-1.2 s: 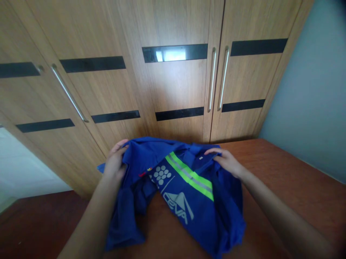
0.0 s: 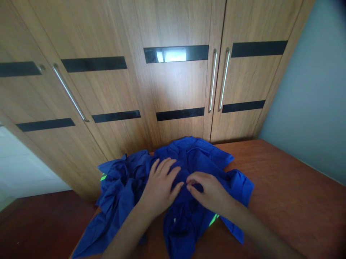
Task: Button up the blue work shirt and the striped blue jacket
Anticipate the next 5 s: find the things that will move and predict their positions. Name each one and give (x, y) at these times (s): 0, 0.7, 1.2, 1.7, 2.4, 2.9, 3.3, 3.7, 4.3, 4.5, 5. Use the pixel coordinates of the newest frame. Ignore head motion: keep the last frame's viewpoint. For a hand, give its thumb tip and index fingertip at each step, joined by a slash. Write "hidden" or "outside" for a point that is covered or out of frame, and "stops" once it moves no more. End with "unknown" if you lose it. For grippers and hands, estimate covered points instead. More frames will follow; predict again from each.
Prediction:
blue work shirt with reflective stripe: (197, 189) (194, 184) (198, 194) (195, 192) (193, 194) stops
left hand: (180, 184)/(181, 170) (158, 172)/(158, 173) (172, 190)/(175, 185) (181, 182)/(182, 190) (180, 183)/(181, 186) (180, 187)/(182, 190) (163, 172)/(163, 171) (162, 180)/(169, 172) (186, 184)/(186, 185) (181, 173)/(181, 174) (179, 172)/(180, 175)
right hand: (188, 193)/(184, 192) (217, 181)/(217, 185) (184, 182)/(183, 180) (190, 175)/(190, 179) (184, 187)/(184, 192) (183, 188)/(187, 198) (188, 200)/(186, 208) (190, 186)/(194, 194) (196, 197)/(198, 199) (192, 191)/(196, 194) (185, 178)/(184, 169)

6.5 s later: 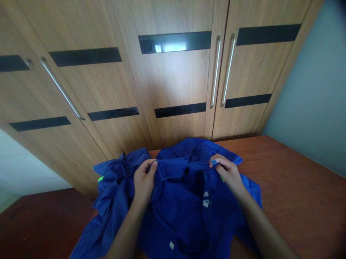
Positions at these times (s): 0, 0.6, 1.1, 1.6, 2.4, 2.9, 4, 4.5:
left hand: (158, 163)/(160, 163) (179, 179)/(184, 172) (185, 178)/(183, 185) (184, 181)/(186, 183) (163, 167)/(166, 168) (178, 178)/(183, 164) (172, 160)/(175, 161) (179, 166)/(176, 156)
right hand: (212, 167)/(210, 173) (189, 188)/(188, 180) (192, 180)/(191, 181) (189, 182)/(186, 183) (216, 160)/(213, 162) (190, 177)/(191, 164) (193, 173)/(193, 177) (186, 166)/(183, 166)

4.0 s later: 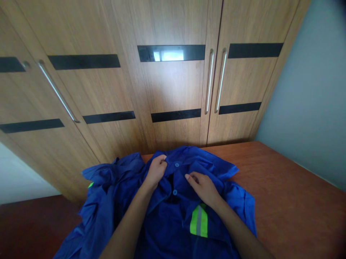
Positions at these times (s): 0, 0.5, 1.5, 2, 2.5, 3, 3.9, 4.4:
left hand: (167, 165)/(170, 166) (174, 170)/(171, 161) (174, 173)/(178, 176) (157, 163)/(161, 163) (163, 170)/(170, 169) (178, 184)/(185, 188) (178, 177)/(181, 169) (177, 177)/(180, 178)
right hand: (187, 177)/(188, 182) (181, 171)/(177, 171) (182, 175)/(178, 176) (199, 161)/(197, 162) (200, 170)/(198, 175) (190, 175)/(187, 170) (189, 176)/(180, 173) (182, 180)/(181, 176)

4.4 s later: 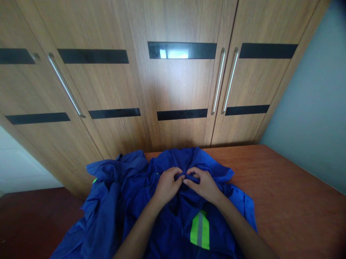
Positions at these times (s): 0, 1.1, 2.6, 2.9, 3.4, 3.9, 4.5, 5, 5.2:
left hand: (183, 177)/(185, 178) (163, 160)/(163, 166) (180, 172)/(180, 168) (182, 171)/(183, 171) (181, 171)/(184, 169) (182, 171)/(186, 170) (138, 159)/(140, 156) (166, 256)/(173, 208) (160, 229)/(176, 202)
right hand: (187, 180)/(186, 176) (198, 175)/(196, 178) (194, 170)/(191, 172) (189, 172)/(188, 169) (189, 174)/(186, 175) (190, 174)/(187, 175) (231, 156)/(231, 158) (207, 201)/(208, 173) (201, 196)/(196, 189)

